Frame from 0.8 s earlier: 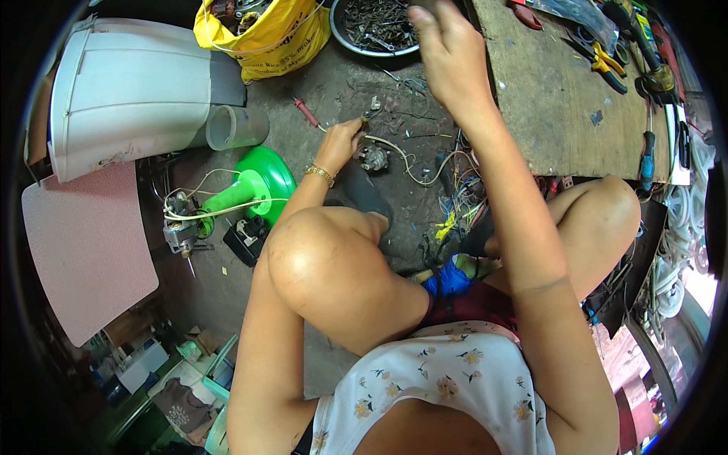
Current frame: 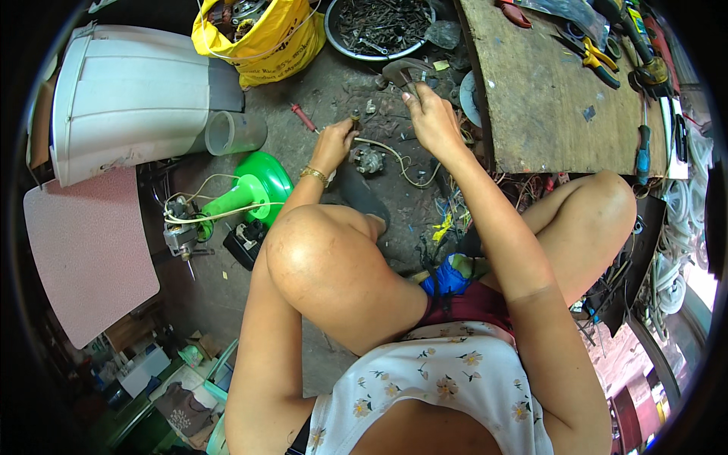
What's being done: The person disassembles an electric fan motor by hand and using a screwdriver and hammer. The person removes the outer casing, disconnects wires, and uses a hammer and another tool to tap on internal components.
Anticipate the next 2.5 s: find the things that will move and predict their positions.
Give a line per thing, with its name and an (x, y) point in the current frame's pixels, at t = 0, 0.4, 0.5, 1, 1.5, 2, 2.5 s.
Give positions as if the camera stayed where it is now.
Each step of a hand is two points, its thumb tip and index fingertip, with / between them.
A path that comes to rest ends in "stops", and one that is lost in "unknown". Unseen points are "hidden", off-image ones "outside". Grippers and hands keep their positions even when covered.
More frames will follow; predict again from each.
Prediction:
claw hammer: (408, 78) (390, 86) (374, 97) (394, 95) (394, 74) (384, 88) (399, 13)
right hand: (406, 96)/(414, 94) (393, 104)/(402, 103) (385, 109)/(394, 107) (386, 102)/(395, 103) (395, 92)/(406, 92) (385, 104)/(396, 104) (367, 52)/(379, 56)

